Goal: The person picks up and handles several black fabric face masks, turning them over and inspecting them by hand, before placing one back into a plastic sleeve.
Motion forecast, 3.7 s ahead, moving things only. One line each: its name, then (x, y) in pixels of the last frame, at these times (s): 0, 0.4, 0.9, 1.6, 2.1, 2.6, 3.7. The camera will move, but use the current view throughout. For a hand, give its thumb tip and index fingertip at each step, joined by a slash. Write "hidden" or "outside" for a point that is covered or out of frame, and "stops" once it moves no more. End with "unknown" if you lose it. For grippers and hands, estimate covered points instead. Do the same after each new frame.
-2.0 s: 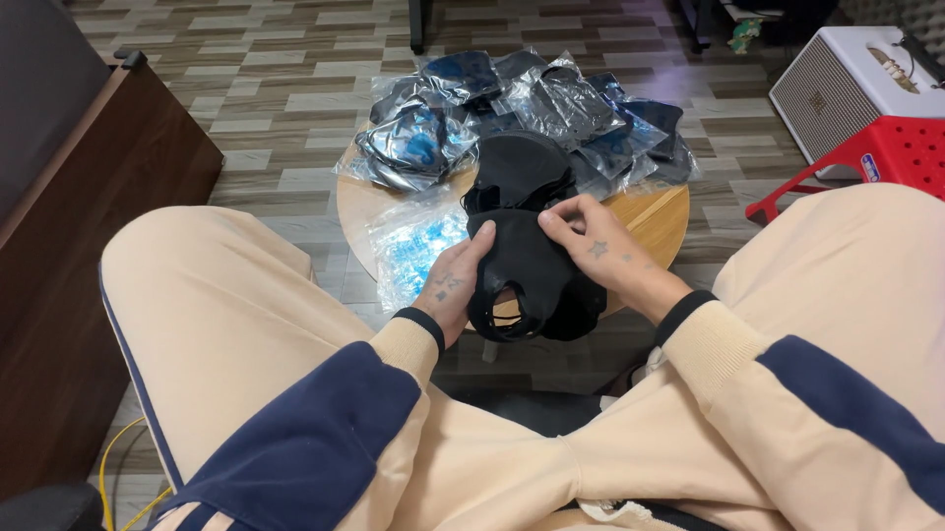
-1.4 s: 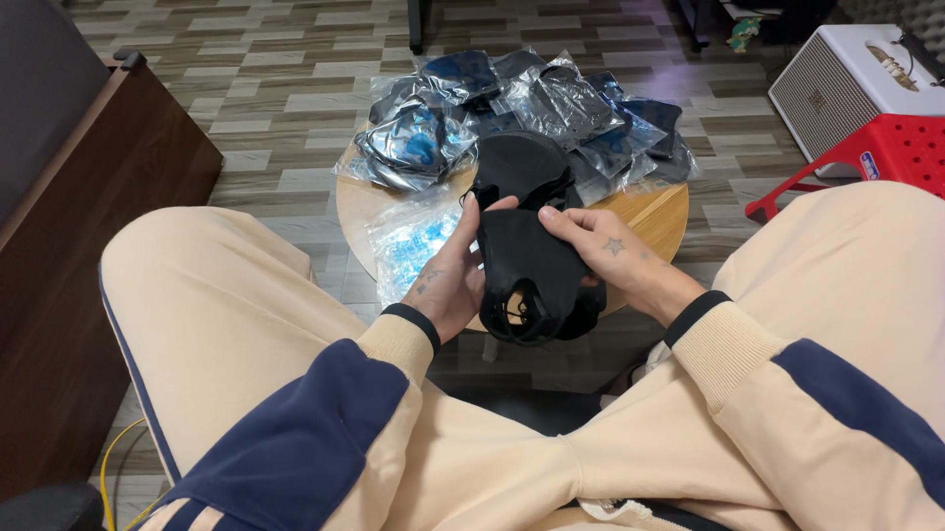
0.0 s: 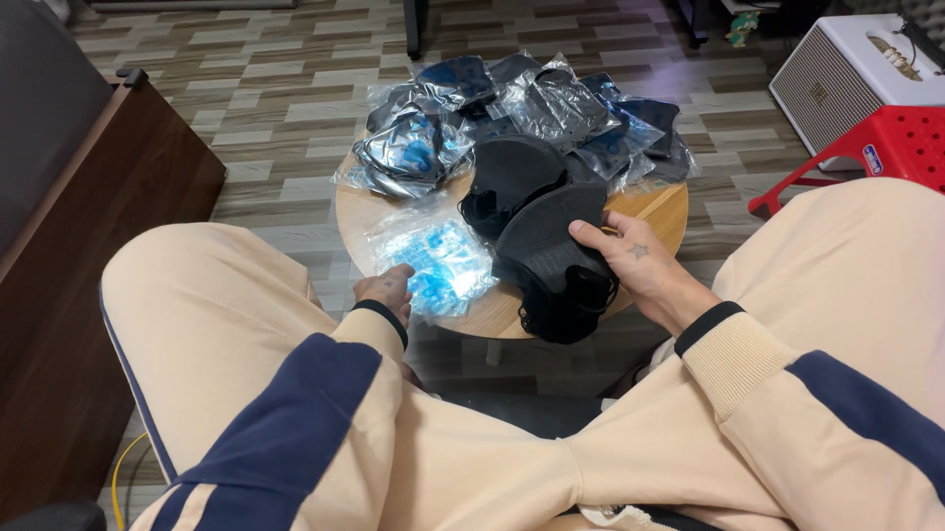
small bunch of black face masks: (549, 239) (545, 248) (522, 224) (536, 203) (523, 233) (523, 223) (526, 191)
clear plastic sleeve: (430, 263) (428, 261) (411, 234) (467, 265) (482, 252) (494, 226) (491, 182)
left hand: (409, 271)/(382, 284) (412, 255)/(401, 266) (436, 199)/(427, 208) (506, 241)/(491, 229) (510, 239)/(501, 216) (479, 188)/(450, 163) (491, 175)/(500, 187)
right hand: (571, 224)/(573, 219) (559, 233)/(558, 225) (524, 205)/(551, 178) (534, 197)/(528, 187) (539, 233)/(527, 221) (539, 223)/(532, 223) (529, 245)/(518, 249)

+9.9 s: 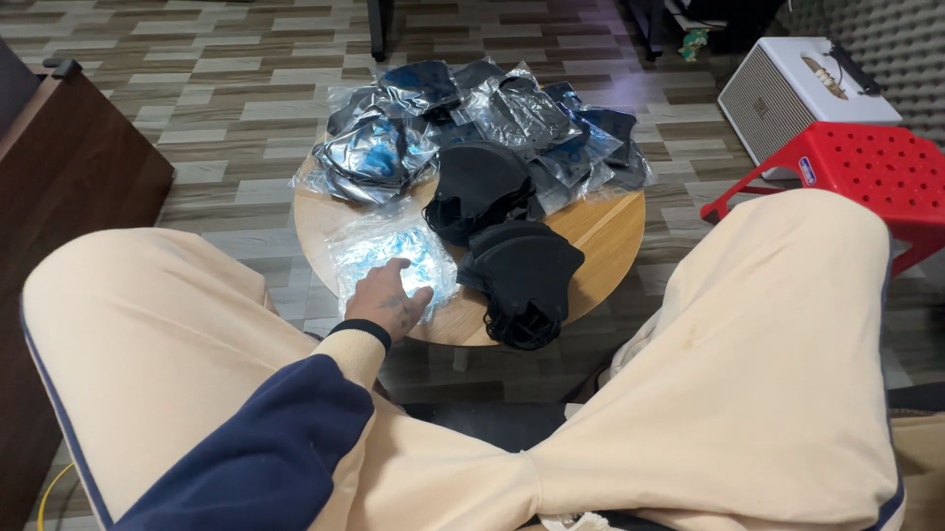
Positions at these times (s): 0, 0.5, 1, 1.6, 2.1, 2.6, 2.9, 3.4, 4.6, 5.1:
thick stack of black face masks: hidden (676, 166) (678, 234) (654, 224) (596, 227) stops
small bunch of black face masks: hidden hidden hidden hidden hidden (517, 264) (517, 264) (516, 268) (461, 280) (461, 282)
left hand: (430, 289)/(407, 267) (574, 200)/(540, 171) (677, 257)/(639, 180) (483, 253)/(457, 220) (463, 280)/(447, 257) (461, 281)/(452, 266) (461, 285)/(453, 272) (465, 277)/(458, 269) (435, 259)/(431, 275) (444, 254)/(437, 271)

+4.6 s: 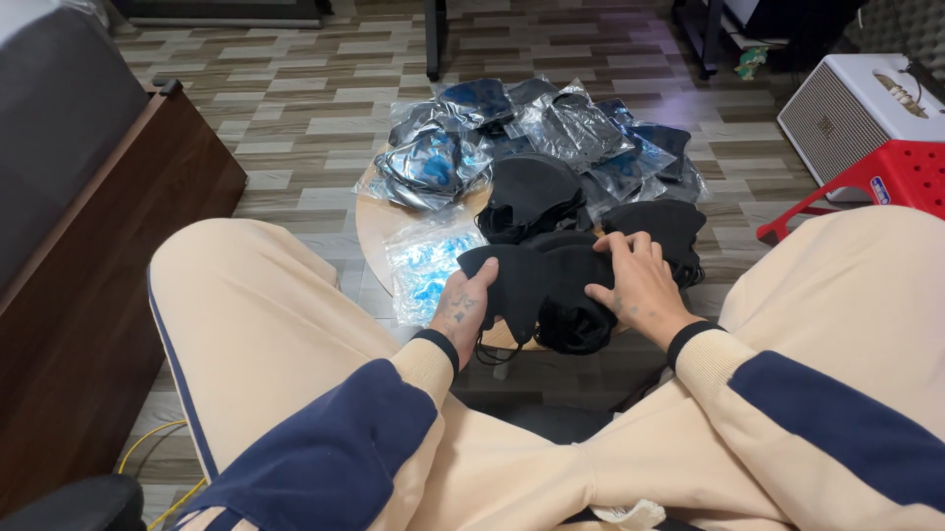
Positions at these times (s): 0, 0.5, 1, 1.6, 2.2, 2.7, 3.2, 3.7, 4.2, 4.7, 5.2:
small bunch of black face masks: (511, 286) (512, 287) (509, 286) (529, 295) (552, 284) (548, 291) (501, 285) (509, 289) (508, 288) (506, 285) (531, 289)
black fabric face mask: (573, 273) (573, 273) (607, 263) (544, 294) (552, 284) (548, 291) (501, 285) (509, 289) (508, 288) hidden hidden
black fabric face mask: hidden hidden hidden hidden hidden hidden (572, 273) (572, 273) (574, 270) (559, 282) (540, 285)
left hand: (489, 264)/(482, 281) (500, 259)/(490, 276) (496, 260)/(489, 277) (512, 243)/(522, 266) (505, 233)/(525, 227) (520, 233)/(544, 247) (482, 256)/(477, 275) (496, 255)/(488, 274) (498, 253)/(490, 271) (501, 255)/(496, 275) (523, 239)/(526, 263)
right hand: (593, 294)/(601, 253) (602, 272)/(612, 249) (644, 234)/(638, 231) (566, 277)/(570, 273) (578, 267)/(562, 270) (563, 257)/(549, 267) (598, 268)/(601, 247) (598, 284)/(613, 249) (615, 254)/(615, 244) (596, 257)/(587, 250) (566, 268)/(573, 266)

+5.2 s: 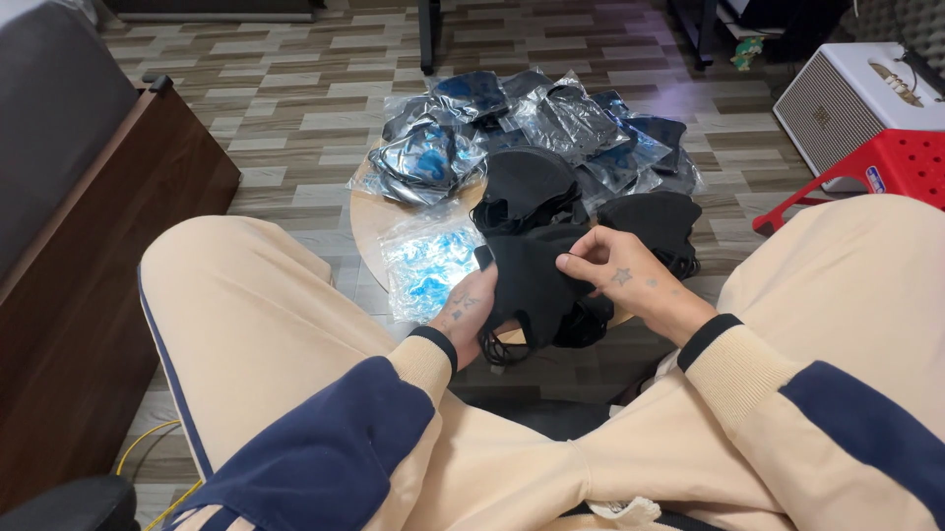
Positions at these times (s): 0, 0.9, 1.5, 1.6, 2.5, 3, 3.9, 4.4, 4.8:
small bunch of black face masks: (526, 285) (543, 284) (532, 285) (521, 282) (509, 280) (502, 275) (527, 281) (535, 277) (534, 277)
black fabric face mask: (534, 280) (543, 284) (532, 285) (521, 282) (509, 280) (502, 275) hidden hidden hidden
black fabric face mask: hidden hidden hidden hidden (570, 264) (591, 255) (532, 281) stops
left hand: (516, 235)/(521, 258) (491, 224)/(522, 223) (536, 245)/(539, 266) (519, 247)/(520, 270) (492, 259)/(496, 277) (485, 251)/(489, 269) (487, 218)/(523, 252) (476, 215)/(508, 213) (482, 218)/(520, 224)
right hand: (561, 263)/(568, 260) (560, 257)/(541, 273) (546, 249)/(540, 258) (552, 246)/(551, 249) (593, 267)/(607, 240) (633, 220)/(628, 217) (558, 261)/(566, 254) (563, 250)/(550, 262) (554, 247)/(541, 267)

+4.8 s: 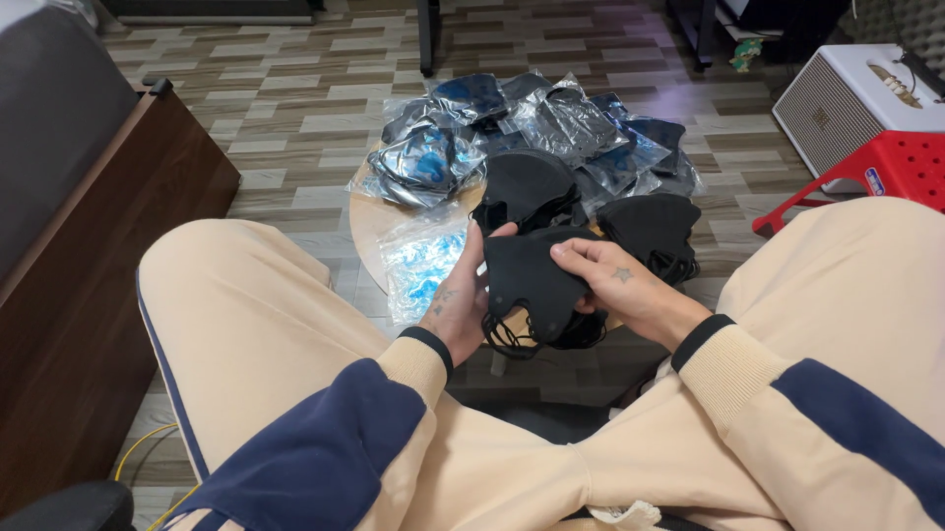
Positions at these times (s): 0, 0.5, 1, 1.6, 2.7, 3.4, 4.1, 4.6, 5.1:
small bunch of black face masks: (534, 280) (494, 280) (502, 284) (505, 284) (532, 283) (537, 282) (494, 282) (504, 285) (504, 285)
black fabric face mask: (534, 280) (494, 280) (502, 284) (505, 284) hidden hidden hidden hidden hidden
black fabric face mask: hidden (564, 268) (564, 268) (568, 264) (537, 282) (537, 282) (494, 282) (504, 285) (503, 285)
left hand: (482, 222)/(520, 227) (485, 258)/(486, 278) (486, 264)/(490, 282) (485, 267)/(490, 285) (507, 229)/(533, 265) (482, 224)/(508, 225) (480, 257)/(487, 279) stops
right hand: (554, 250)/(541, 270) (578, 263)/(581, 242) (586, 275)/(599, 235) (599, 247)/(603, 237) (564, 257)/(567, 256) (559, 253)/(543, 270) (572, 253)/(572, 246) (586, 280)/(602, 242) (603, 254)/(602, 243)

